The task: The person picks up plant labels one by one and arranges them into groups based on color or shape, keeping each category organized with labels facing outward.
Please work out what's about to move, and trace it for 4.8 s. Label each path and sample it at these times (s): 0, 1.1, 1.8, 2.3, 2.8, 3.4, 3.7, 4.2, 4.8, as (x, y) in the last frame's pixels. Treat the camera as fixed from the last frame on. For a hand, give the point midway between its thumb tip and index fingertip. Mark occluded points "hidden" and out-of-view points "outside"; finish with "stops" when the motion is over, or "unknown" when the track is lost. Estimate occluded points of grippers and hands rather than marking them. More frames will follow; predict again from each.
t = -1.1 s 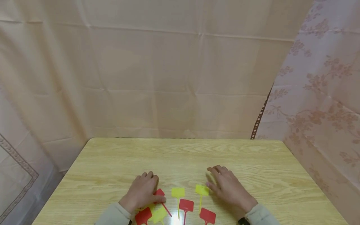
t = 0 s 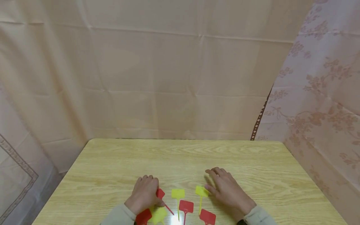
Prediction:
red plastic plant label: (161, 196) (164, 189) (156, 165) (157, 158) (156, 159) (156, 153) (154, 148) (153, 147) (147, 146)
left hand: (162, 198) (167, 188) (159, 163) (157, 153) (157, 159) (154, 155) (153, 151) (151, 149) (146, 149)
right hand: (206, 179) (213, 178) (215, 181) stops

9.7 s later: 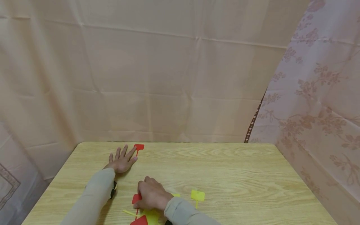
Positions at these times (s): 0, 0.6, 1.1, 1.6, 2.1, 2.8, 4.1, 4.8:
red plastic plant label: (137, 200) (136, 201) (137, 202) (139, 203) (139, 202) (143, 202) (159, 170) (156, 168)
right hand: (138, 202) (137, 203) (137, 199) (137, 205) (139, 205) (144, 199) (158, 164) (157, 165)

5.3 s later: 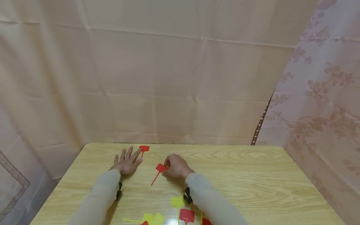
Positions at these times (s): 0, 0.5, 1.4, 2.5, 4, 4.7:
red plastic plant label: (161, 169) (161, 165) (159, 167) (160, 165) (157, 152) (156, 150)
right hand: (164, 171) (166, 167) (160, 167) (162, 165) (156, 158) (156, 155)

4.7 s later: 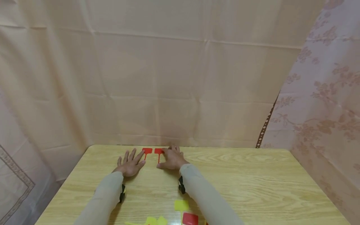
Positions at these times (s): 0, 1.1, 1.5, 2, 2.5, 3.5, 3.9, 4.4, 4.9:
red plastic plant label: (190, 220) (190, 220) (190, 220) (188, 221) (189, 223) (187, 198) (182, 171) (176, 158) (172, 153)
left hand: (145, 155) (154, 154) (159, 157) (159, 158) unknown
right hand: (159, 158) (188, 212) (190, 223) (190, 223) (193, 223) (187, 199) (183, 170) (177, 156) (175, 151)

